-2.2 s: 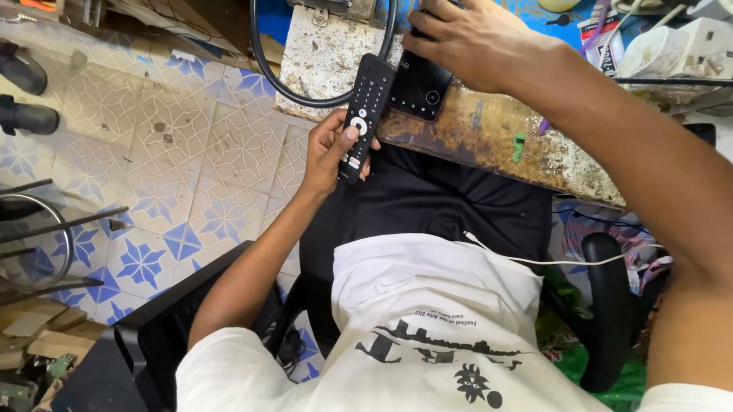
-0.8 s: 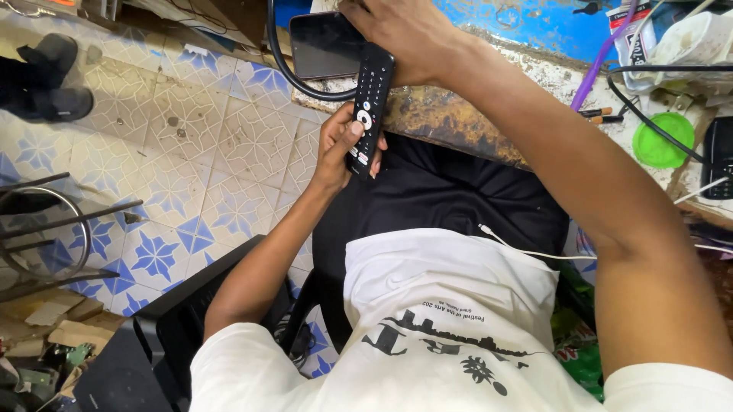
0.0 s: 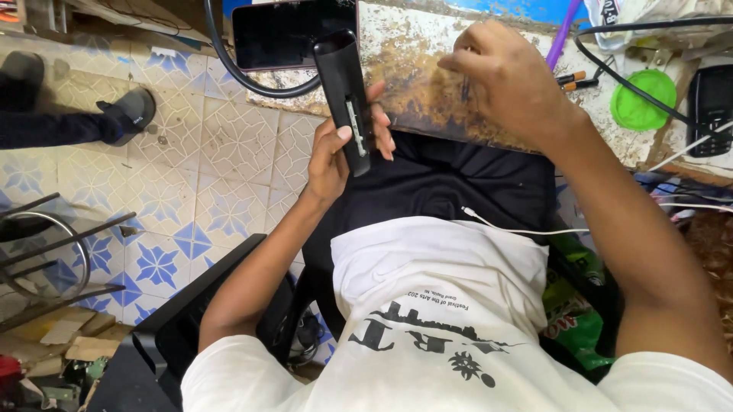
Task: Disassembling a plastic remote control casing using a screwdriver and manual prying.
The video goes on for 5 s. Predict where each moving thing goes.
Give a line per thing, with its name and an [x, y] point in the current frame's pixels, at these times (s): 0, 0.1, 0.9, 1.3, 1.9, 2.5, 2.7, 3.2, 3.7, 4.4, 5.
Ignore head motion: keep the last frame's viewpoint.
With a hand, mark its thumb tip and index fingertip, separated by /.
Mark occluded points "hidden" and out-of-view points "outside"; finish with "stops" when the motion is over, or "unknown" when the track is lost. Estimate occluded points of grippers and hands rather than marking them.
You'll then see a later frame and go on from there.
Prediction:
black remote control: [346, 103] [350, 96] [409, 99] [406, 99] [420, 150] [444, 191] [445, 192] [440, 179] [441, 170] [433, 161] [433, 159]
small metal screwdriver: [466, 89] [466, 89] [464, 84] [471, 100] [482, 127] [474, 159] [473, 163] [473, 151] [465, 129] [461, 134] [463, 138]
left hand: [352, 129]/[379, 86] [362, 125]/[387, 82] [388, 68]/[430, 76] [419, 75]/[423, 58] [400, 121]/[446, 124] [417, 147]/[463, 190] [421, 144]/[469, 190] [436, 140]/[463, 183] [439, 125]/[463, 167] [413, 115]/[441, 135] [415, 121]/[434, 138]
right hand: [470, 60]/[444, 60] [476, 74]/[449, 70] [479, 87]/[477, 81] [473, 103]/[465, 87] [482, 131]/[479, 116] [468, 161]/[467, 151] [465, 164]/[461, 156] [469, 151]/[462, 150] [466, 132]/[465, 127] [457, 135]/[455, 129] [459, 138]/[456, 136]

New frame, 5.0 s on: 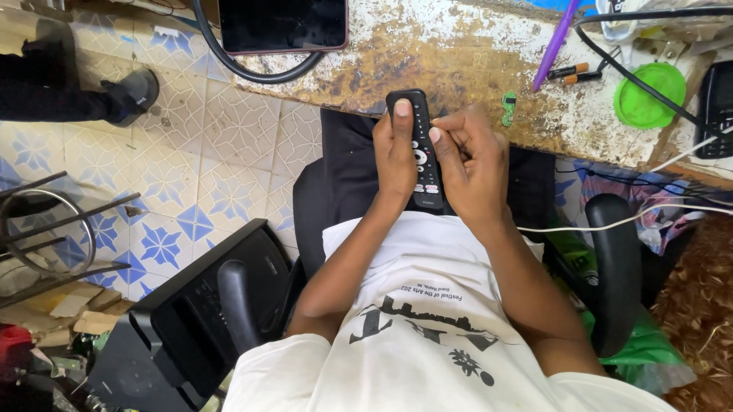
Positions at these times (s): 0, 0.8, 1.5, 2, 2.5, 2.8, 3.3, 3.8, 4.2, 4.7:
black remote control: [418, 150] [423, 147] [414, 141] [420, 138] [415, 133] [403, 128] [406, 126] [401, 121] stops
small metal screwdriver: [444, 129] [444, 128] [436, 135] [437, 133] [435, 127] [434, 142] [438, 140] [447, 151] stops
left hand: [400, 109]/[421, 127] [399, 103]/[426, 122] [385, 91]/[424, 110] [392, 102]/[421, 113] [427, 91]/[416, 106] [415, 82]/[408, 104] [420, 86]/[404, 105] [401, 73]/[397, 95] [404, 71]/[397, 91] [402, 72]/[404, 99]
right hand: [440, 129]/[437, 126] [441, 129]/[438, 122] [441, 138]/[436, 132] [441, 145]/[436, 140] [438, 139]/[439, 134] [436, 150]/[437, 152] [440, 149]/[438, 153] [445, 153]/[448, 155] [451, 160]/[451, 162] [448, 154]/[453, 155]

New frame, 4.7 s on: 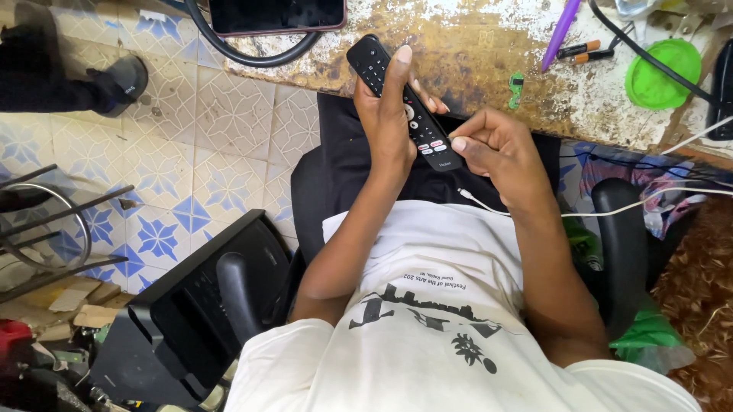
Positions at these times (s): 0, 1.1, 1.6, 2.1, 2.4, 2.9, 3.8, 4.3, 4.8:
black remote control: [405, 104] [399, 105] [401, 100] [404, 101] [398, 106] [400, 94] [384, 87] [383, 94] [387, 90]
small metal screwdriver: [456, 137] [471, 169] [467, 154] [463, 141] [474, 150] [480, 171] [469, 167] [453, 129] [477, 147]
left hand: [408, 53]/[409, 82] [381, 49]/[399, 83] [405, 52]/[396, 77] [400, 51]/[397, 76] [362, 53]/[387, 75] [407, 67]/[405, 75] [418, 67]/[401, 76] [423, 70]/[406, 87] [427, 72]/[406, 88]
right hand: [455, 140]/[459, 141] [463, 163]/[461, 161] [466, 152]/[461, 156] [464, 143]/[467, 145] [475, 151]/[477, 148] [471, 172]/[472, 162] [466, 168]/[457, 160] [462, 146]/[457, 137] [466, 147]/[464, 148]

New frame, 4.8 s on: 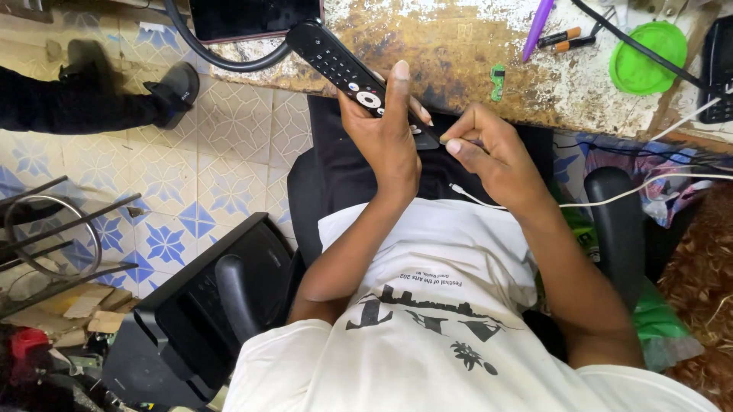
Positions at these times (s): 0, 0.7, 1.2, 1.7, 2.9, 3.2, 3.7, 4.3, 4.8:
black remote control: [363, 88] [370, 87] [372, 88] [379, 104] [374, 114] [419, 150] [454, 163] [435, 195] [435, 196]
small metal screwdriver: [460, 141] [455, 158] [448, 154] [434, 129] [481, 153] [494, 182] [520, 167] [483, 206] [477, 210]
left hand: [400, 68]/[382, 85] [405, 72]/[391, 83] [415, 72]/[394, 87] [419, 82]/[391, 97] [370, 93]/[388, 93] [402, 127]/[452, 135] [436, 182]/[425, 190] [438, 227]/[453, 184] [441, 228]/[448, 189]
right hand: [449, 142]/[448, 143] [440, 154]/[439, 145] [440, 151]/[438, 146] [438, 138]/[437, 130] [485, 161]/[488, 137] [497, 196]/[494, 175] [520, 173]/[525, 163] [478, 200]/[464, 194] [477, 209]/[457, 204]

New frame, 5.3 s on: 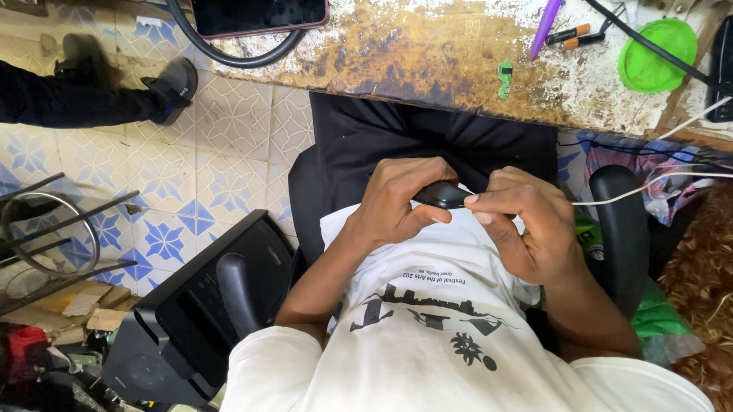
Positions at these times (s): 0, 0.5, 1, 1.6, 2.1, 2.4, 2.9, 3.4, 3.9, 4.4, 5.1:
black remote control: [440, 193] [441, 176] [452, 167] [437, 200] [437, 198] [429, 192] [428, 187] [433, 190] [425, 190] [420, 176] [409, 168]
small metal screwdriver: [483, 207] [474, 183] [491, 158] [480, 165] [476, 166] [480, 158] [466, 142] [456, 144] [451, 165] [446, 164] [440, 162]
left hand: [449, 222]/[451, 187] [458, 186]/[438, 175] [454, 165]/[449, 184] [402, 144]/[469, 201] [398, 148]/[465, 200] [403, 143]/[455, 192] [399, 140]/[455, 176] [404, 132]/[444, 167] [376, 125]/[435, 153] [370, 136]/[419, 133] [352, 119]/[414, 132]
right hand: [484, 204]/[463, 201] [482, 174]/[471, 179] [482, 158]/[475, 160] [472, 166]/[462, 156] [468, 167]/[459, 159] [465, 155]/[460, 154] [452, 142]/[444, 138] [452, 142]/[446, 135] [442, 160]/[434, 155] [440, 158]/[436, 153] [432, 161]/[425, 154]

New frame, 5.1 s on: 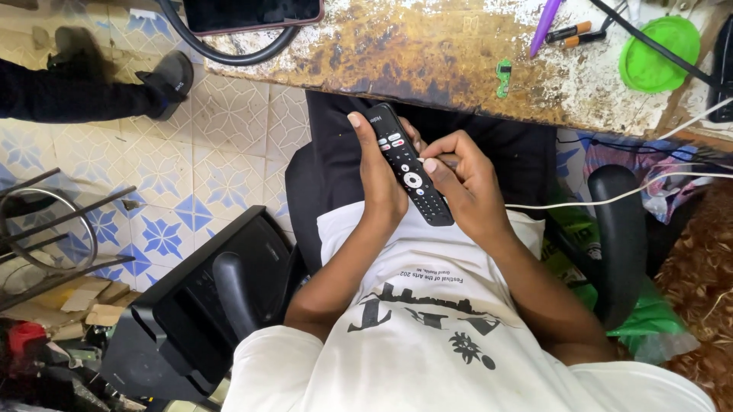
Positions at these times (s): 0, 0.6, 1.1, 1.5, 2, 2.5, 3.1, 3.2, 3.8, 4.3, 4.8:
black remote control: [409, 167] [413, 165] [415, 162] [400, 153] [400, 153] [400, 148] [395, 148] [395, 146] [384, 116] stops
small metal screwdriver: [440, 161] [447, 159] [449, 149] [448, 168] [434, 165] [452, 165] [455, 176] [454, 174] [462, 178] [456, 184] [459, 178]
left hand: [350, 117]/[414, 131] [360, 115]/[418, 135] [362, 105]/[420, 130] [330, 105]/[398, 116] [338, 116]/[407, 125] [329, 100]/[398, 107] [323, 99]/[394, 103] [325, 95]/[397, 100] [335, 108]/[407, 106] [337, 105]/[407, 123] [339, 114]/[415, 127]
right hand: [431, 161]/[425, 154] [434, 155]/[432, 151] [437, 152]/[431, 146] [437, 167]/[428, 163] [434, 163]/[432, 161] [438, 170]/[431, 164] [445, 176]/[438, 172] [446, 177]/[439, 173] [456, 179]/[456, 170] [450, 183]/[447, 177] [447, 172]/[441, 168]

